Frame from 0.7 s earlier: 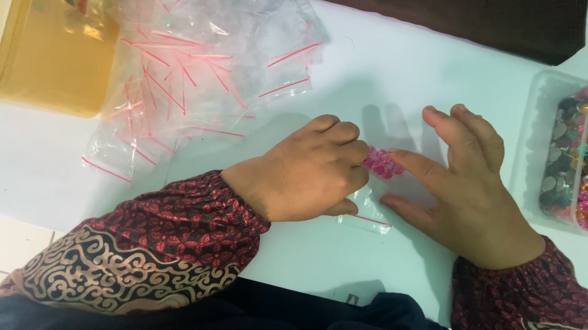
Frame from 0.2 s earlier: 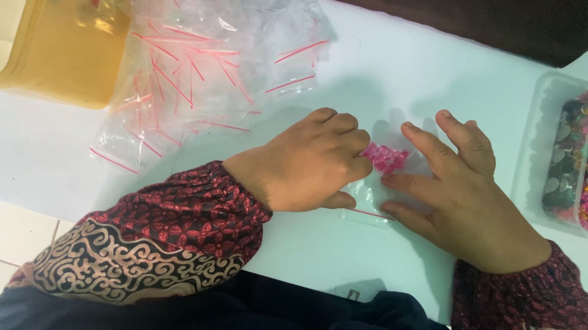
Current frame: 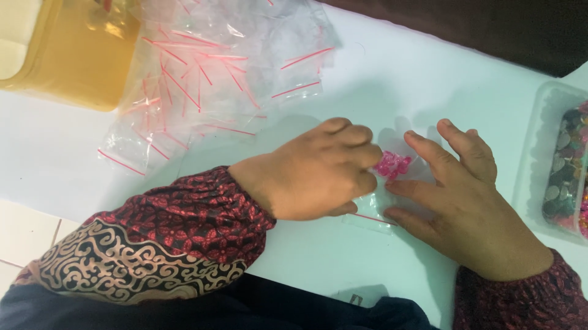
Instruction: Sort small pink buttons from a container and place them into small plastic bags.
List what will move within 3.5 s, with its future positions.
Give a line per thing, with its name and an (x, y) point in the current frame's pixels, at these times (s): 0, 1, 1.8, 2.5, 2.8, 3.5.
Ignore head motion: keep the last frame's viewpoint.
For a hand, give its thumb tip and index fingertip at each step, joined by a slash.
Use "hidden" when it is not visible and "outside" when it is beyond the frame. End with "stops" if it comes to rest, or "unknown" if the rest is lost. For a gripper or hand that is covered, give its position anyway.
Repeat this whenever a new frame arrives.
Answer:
small zip bag of pink buttons: (384, 183) (399, 207) outside outside stops
right hand: (391, 214)/(398, 196) (378, 205)/(373, 199) outside outside (209, 125)/(204, 121) (348, 79)/(348, 43)

